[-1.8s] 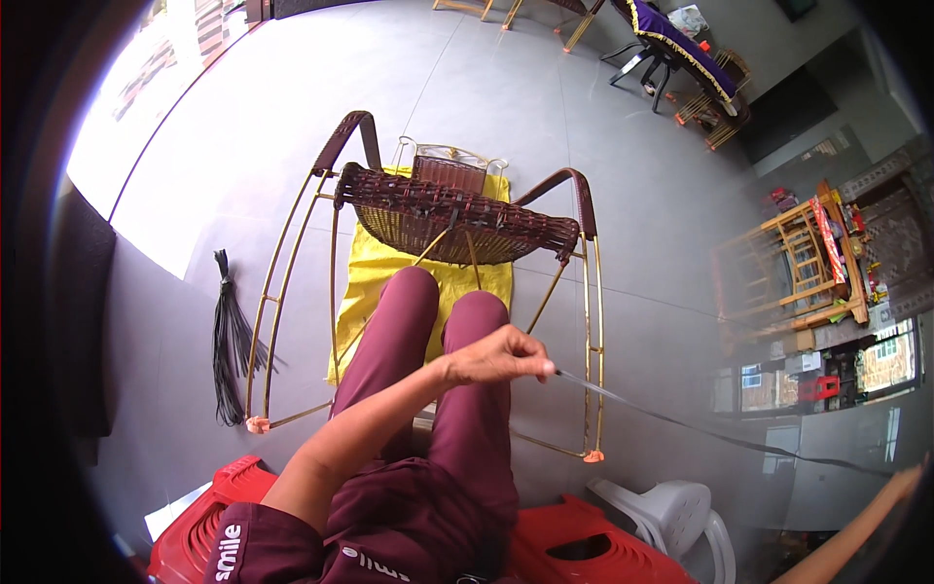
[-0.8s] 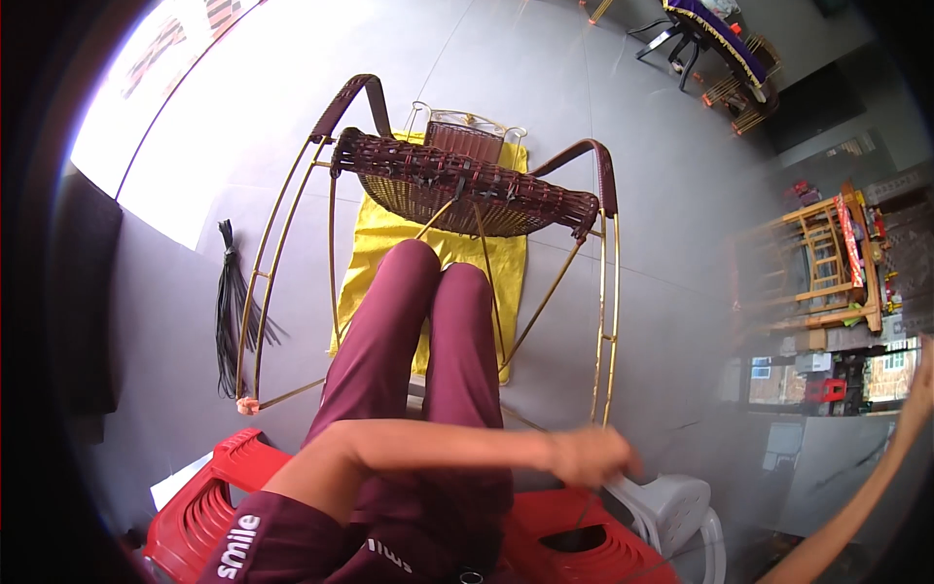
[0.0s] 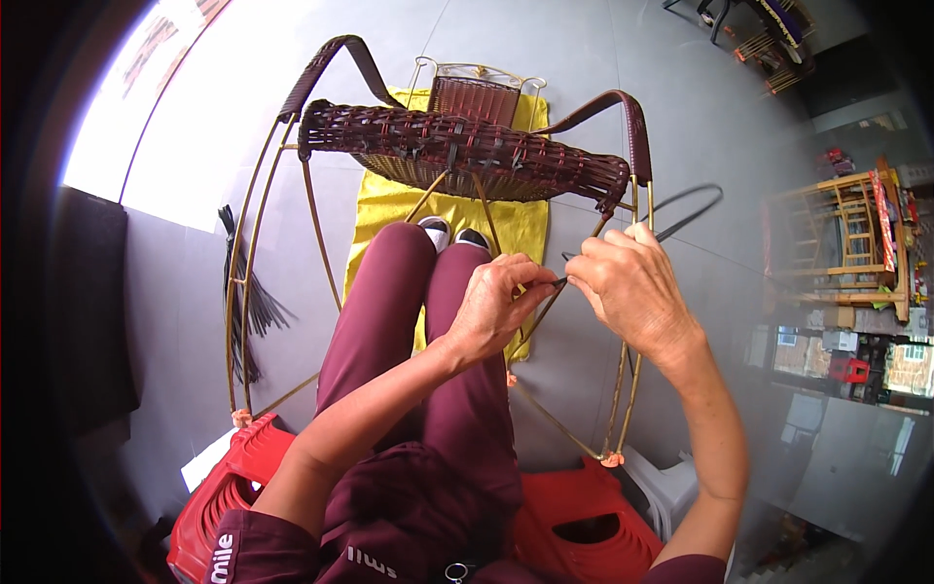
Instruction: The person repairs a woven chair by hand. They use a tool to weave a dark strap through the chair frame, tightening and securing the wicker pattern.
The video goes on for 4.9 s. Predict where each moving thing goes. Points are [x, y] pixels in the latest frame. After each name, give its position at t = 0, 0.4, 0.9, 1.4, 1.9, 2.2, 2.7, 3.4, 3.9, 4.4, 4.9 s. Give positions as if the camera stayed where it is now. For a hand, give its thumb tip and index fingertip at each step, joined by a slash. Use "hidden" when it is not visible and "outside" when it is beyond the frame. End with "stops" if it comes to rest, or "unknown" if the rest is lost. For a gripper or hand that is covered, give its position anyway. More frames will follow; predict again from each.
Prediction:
long dark weaving strap: [715, 193] [668, 157] [667, 163] [679, 128] [676, 128] [676, 138] [676, 126] [706, 126] [735, 126] [724, 89] [729, 122]
screwdriver with yellow and black handle: hidden hidden hidden hidden hidden hidden hidden hidden hidden [719, 580] [697, 482]
left hand: [549, 290]/[551, 282] [558, 243]/[558, 238] [564, 240]/[566, 235] [537, 183]/[530, 170] [540, 180]/[533, 162] [539, 178]/[536, 164] [535, 168]/[537, 165] [568, 143]/[573, 124] [592, 125]/[589, 116] [597, 88]/[590, 83] [582, 120]/[579, 111]
right hand: [589, 280]/[593, 284] [585, 232]/[595, 215] [572, 231]/[575, 224] [570, 164]/[573, 157] [560, 163]/[561, 156] [558, 165]/[561, 158] [558, 155]/[558, 149] [568, 143]/[571, 138] [615, 158]/[629, 132] [777, 524]/[778, 524] outside

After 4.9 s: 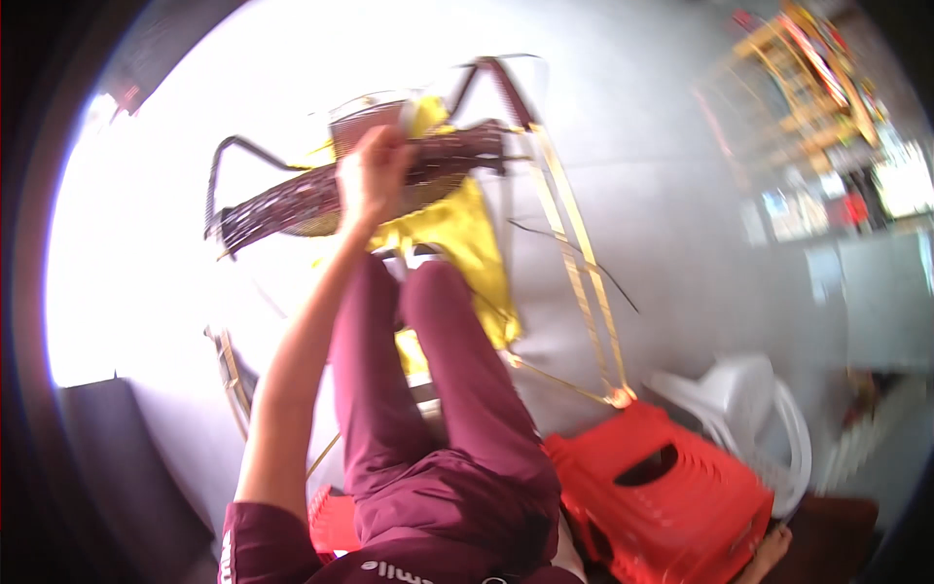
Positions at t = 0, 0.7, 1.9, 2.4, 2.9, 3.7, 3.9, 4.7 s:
long dark weaving strap: [537, 57] [487, 61] [510, 64] [517, 59] [514, 65] [519, 66] [517, 63] [526, 66]
screwdriver with yellow and black handle: [695, 406] [442, 223] [435, 226] [432, 208] [438, 222] [430, 223] [432, 226] [426, 216]
left hand: [404, 146]/[400, 140] [386, 168]/[379, 167] [397, 166]/[388, 162] [399, 162]/[393, 156] [399, 164]/[391, 158] [397, 164]/[393, 157] [399, 164]/[393, 157] [405, 160]/[397, 153]
right hand: [777, 518]/[781, 515] [441, 235]/[444, 223] [435, 241]/[436, 221] [429, 223]/[430, 202] [438, 236]/[438, 214] [427, 239]/[433, 215] [425, 236]/[429, 222] [419, 223]/[417, 208]

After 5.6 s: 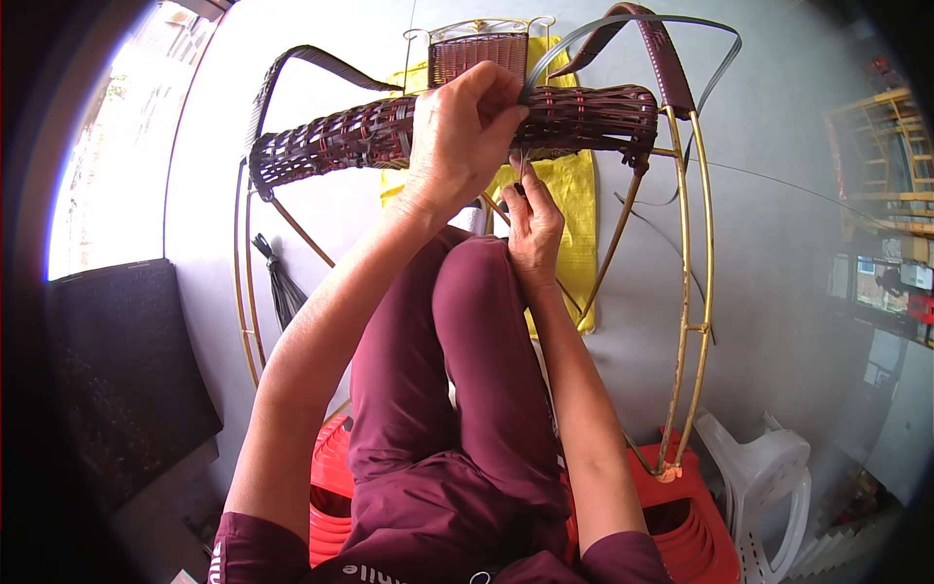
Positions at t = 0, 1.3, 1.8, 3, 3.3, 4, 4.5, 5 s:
long dark weaving strap: [734, 31] hidden [728, 30] [718, 19] [721, 18] [725, 24] [724, 22] [708, 16]
screwdriver with yellow and black handle: [522, 178] [533, 197] [601, 148] [526, 197] [526, 195] [528, 179] stops
right hand: [509, 192]/[518, 161] [527, 223]/[538, 195] [569, 185]/[579, 160] [522, 220]/[531, 192] [518, 220]/[530, 194] [520, 197]/[520, 175] [524, 198]/[529, 174] [529, 191]/[527, 172]

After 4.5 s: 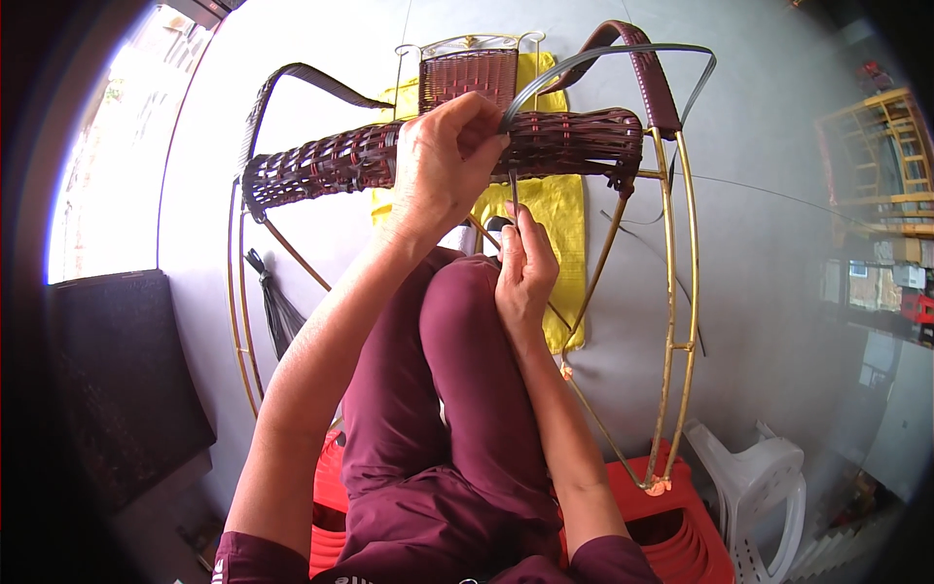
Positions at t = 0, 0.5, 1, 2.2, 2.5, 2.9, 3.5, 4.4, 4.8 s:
long dark weaving strap: [709, 51] [694, 45] [682, 41] [586, 8] [552, 6] [511, 44] [485, 167] [622, 214] [612, 221]
screwdriver with yellow and black handle: [515, 210] [519, 208] [520, 218] [536, 229] [536, 243] [527, 298] [494, 246] [525, 272] [523, 268]
left hand: [501, 142]/[498, 125] [493, 150]/[484, 141] [500, 158]/[494, 145] [501, 151]/[492, 149] [461, 186]/[453, 176] [478, 240]/[479, 228] [456, 232]/[478, 230] [485, 228]/[491, 221] [486, 219]/[486, 213]
right hand: [509, 228]/[514, 204] [514, 221]/[512, 202] [517, 231]/[517, 211] [505, 225]/[504, 231] [501, 246]/[506, 249] [500, 293]/[511, 279] [451, 194]/[462, 199] [482, 251]/[486, 250] [484, 259]/[488, 257]

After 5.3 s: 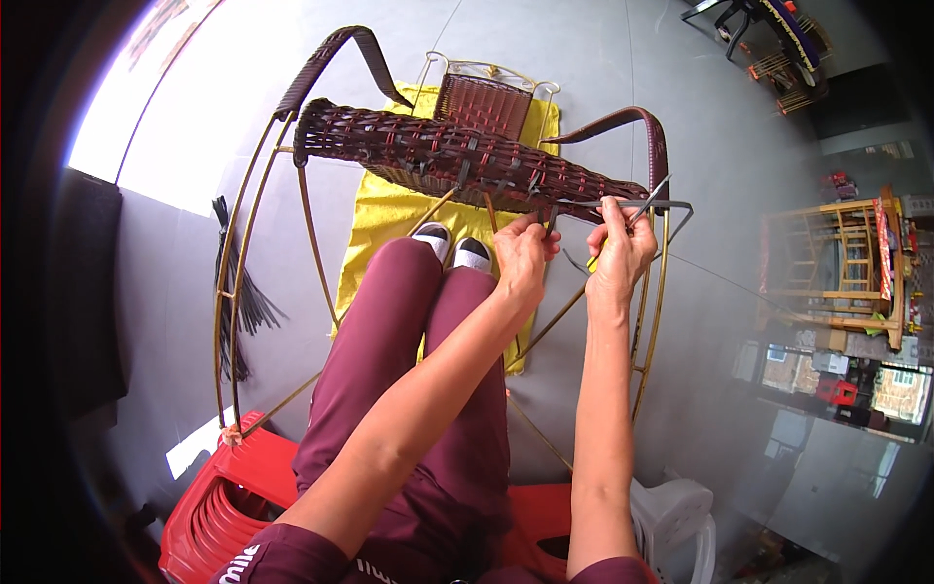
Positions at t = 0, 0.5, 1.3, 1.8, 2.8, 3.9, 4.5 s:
long dark weaving strap: [686, 206] [676, 151] [682, 153] [681, 157] [684, 155] [671, 165] [672, 155]
screwdriver with yellow and black handle: [628, 225] [636, 185] [641, 189] [638, 195] [642, 191] [564, 216] [574, 243]
left hand: [537, 228]/[545, 216] [543, 224]/[549, 199] [547, 214]/[549, 202] [547, 208]/[547, 191] [551, 209]/[550, 186] [540, 219]/[534, 199] [540, 219]/[535, 212]
right hand: [610, 197]/[608, 208] [613, 171]/[608, 179] [616, 177]/[612, 187] [615, 178]/[610, 187] [621, 176]/[615, 184] [555, 214]/[563, 207] [549, 239]/[554, 239]

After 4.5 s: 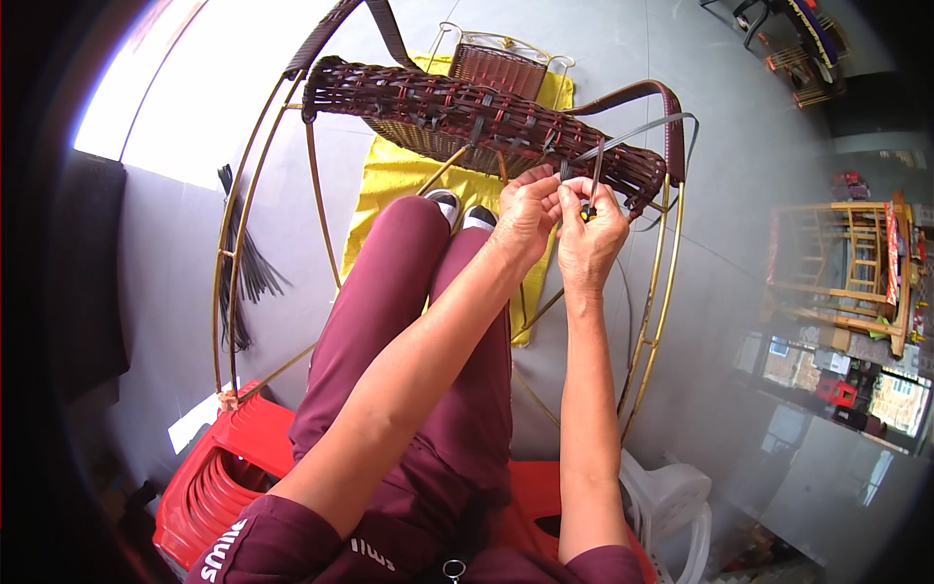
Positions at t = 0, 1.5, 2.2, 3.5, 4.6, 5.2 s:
long dark weaving strap: [692, 117] [688, 111] [685, 109] [675, 62] [655, 29] [615, 27]
screwdriver with yellow and black handle: [591, 199] [596, 192] [590, 205] [622, 157] [651, 144] [645, 140]
left hand: [557, 174]/[551, 168] [560, 177]/[563, 174] [558, 178]/[559, 175] [552, 165]/[553, 167] [563, 148]/[579, 91] [583, 136]/[599, 98]
right hand: [565, 193]/[570, 193] [571, 173]/[569, 180] [569, 172]/[566, 173] [596, 127]/[588, 133] [620, 118]/[612, 125] [608, 115]/[600, 114]

